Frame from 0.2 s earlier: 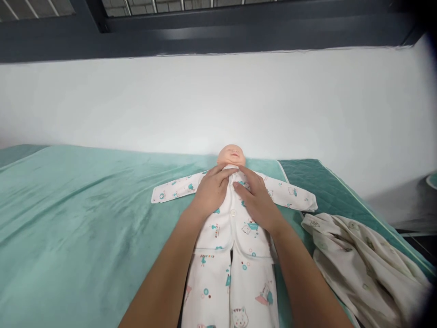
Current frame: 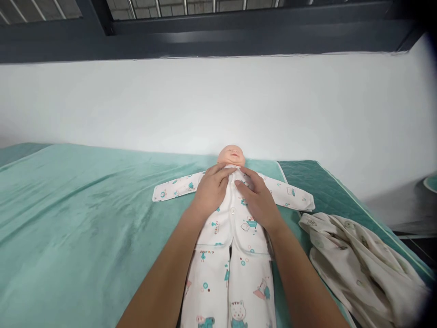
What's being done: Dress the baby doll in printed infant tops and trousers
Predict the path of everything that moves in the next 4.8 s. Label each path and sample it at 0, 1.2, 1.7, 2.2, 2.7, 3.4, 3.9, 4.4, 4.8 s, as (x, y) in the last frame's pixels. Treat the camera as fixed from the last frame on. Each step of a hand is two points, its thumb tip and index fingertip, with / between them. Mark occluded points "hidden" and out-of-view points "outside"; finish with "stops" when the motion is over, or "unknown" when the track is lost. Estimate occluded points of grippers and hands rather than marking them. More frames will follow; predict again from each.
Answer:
left hand: (226, 174)/(239, 169) (230, 189)/(236, 183) (228, 189)/(237, 183) (229, 191)/(235, 184) (228, 191)/(238, 185) (226, 194)/(243, 193) (222, 190)/(235, 185) (222, 189)/(231, 182) (220, 189)/(220, 187)
right hand: (239, 181)/(239, 168) (242, 190)/(236, 191) (239, 187)/(237, 190) (239, 189)/(237, 191) (238, 190)/(236, 190) (248, 187)/(246, 182) (242, 192)/(232, 179) (245, 191)/(239, 189) (247, 193)/(242, 191)

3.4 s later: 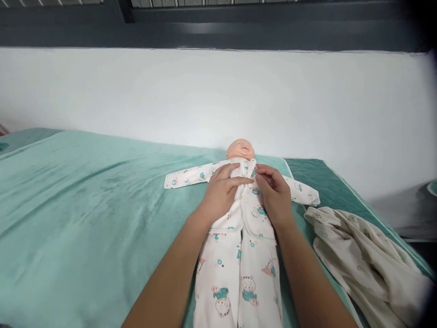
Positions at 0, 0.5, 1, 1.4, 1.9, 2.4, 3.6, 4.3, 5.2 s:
left hand: (237, 182)/(253, 182) (234, 178)/(246, 174) (233, 177)/(242, 171) (231, 177)/(231, 176) (238, 179)/(231, 191) (241, 194)/(238, 201) (242, 197)/(239, 203) (244, 198)/(238, 204) (245, 195)/(244, 202)
right hand: (259, 176)/(257, 172) (253, 181)/(244, 168) (256, 180)/(250, 178) (258, 182)/(253, 179) (258, 185)/(255, 184) (250, 200)/(248, 197) (248, 199)/(246, 199) stops

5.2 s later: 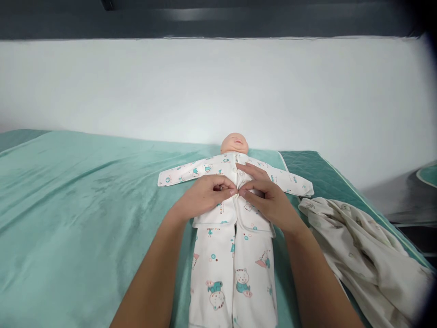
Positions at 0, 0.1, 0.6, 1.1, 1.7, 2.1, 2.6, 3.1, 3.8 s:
white printed infant top: (236, 190) (236, 190) (236, 190) (219, 186) (207, 181) (207, 180) (197, 186) (197, 198) (196, 203)
left hand: (237, 190)/(237, 197) (236, 190)/(236, 197) (237, 193)/(233, 196) (213, 165)/(210, 169) (211, 165)/(204, 166) (202, 173)/(203, 169) (184, 169)/(187, 162) (203, 167)/(209, 159) (199, 173)/(214, 159)
right hand: (241, 191)/(239, 196) (241, 191)/(239, 196) (241, 192)/(241, 194) (255, 180)/(257, 188) (269, 170)/(271, 169) (263, 175)/(264, 168) (278, 180)/(280, 165) (259, 167)/(252, 161) (263, 176)/(252, 161)

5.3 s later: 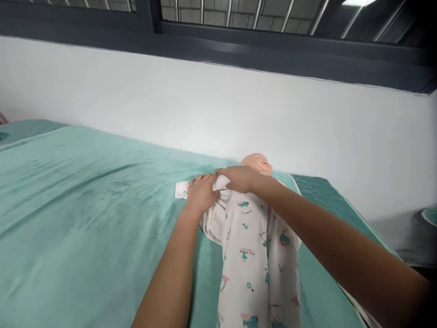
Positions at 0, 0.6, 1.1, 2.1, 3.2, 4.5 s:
baby doll: (256, 210) (272, 213) (261, 212) (267, 209) (246, 198) (241, 203)
white printed infant top: (216, 217) (224, 212) (218, 216) (299, 201) (308, 224) (307, 222)
left hand: (214, 191)/(219, 178) (211, 188)/(207, 174) (206, 186)/(209, 173) (246, 187)/(252, 180) (288, 203)/(284, 196) (276, 184)/(278, 180)
right hand: (230, 185)/(219, 178) (250, 175)/(238, 171) (232, 182)/(222, 180) (299, 197)/(295, 189) (298, 198)/(298, 198) (316, 198)/(315, 200)

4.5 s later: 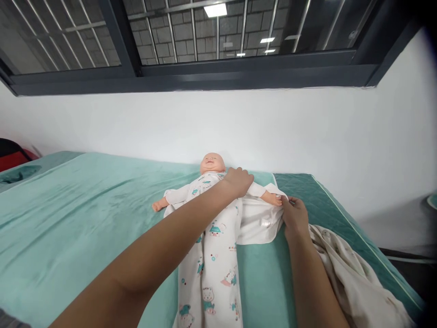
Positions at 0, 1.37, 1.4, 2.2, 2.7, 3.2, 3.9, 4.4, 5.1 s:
white printed infant top: (258, 219) (166, 215) stops
white printed infant trousers: (212, 255) (210, 257) (209, 258) (206, 269) (209, 270) (209, 272) (209, 272) (212, 268) (211, 263)
left hand: (242, 187)/(247, 182) (207, 195)/(210, 183) (206, 195)/(211, 184) (198, 204)/(201, 210) (204, 202)/(205, 208) (207, 204)/(202, 216) (197, 209)/(192, 219) (195, 220)/(197, 213) (198, 210)/(204, 204)
right hand: (282, 196)/(285, 199) (230, 204)/(230, 188) (230, 204)/(229, 189) (239, 208)/(235, 213) (220, 217)/(226, 207) (219, 216)/(230, 221) (227, 217)/(241, 226) (228, 226)/(240, 217) (230, 213)/(238, 218)

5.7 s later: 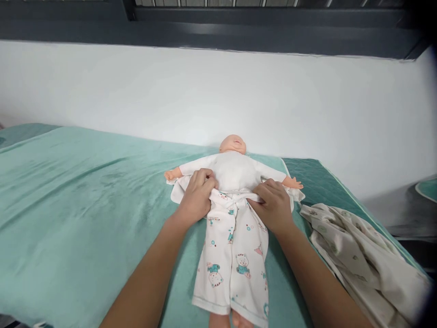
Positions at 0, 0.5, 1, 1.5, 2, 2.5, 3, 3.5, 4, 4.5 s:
left hand: (207, 192)/(217, 191) (202, 201)/(213, 200) (204, 203)/(207, 204) (204, 205)/(207, 204) (204, 205)/(206, 204) (207, 204)/(207, 203) (210, 204)/(209, 204) (210, 203)/(208, 203) (208, 204)/(208, 203) (207, 203)/(208, 196)
right hand: (252, 195)/(257, 203) (254, 200)/(258, 202) (252, 211)/(267, 220) (255, 213)/(258, 214) (255, 210)/(265, 195) (260, 201)/(259, 178) (256, 191)/(250, 179) (257, 192)/(255, 173) stops

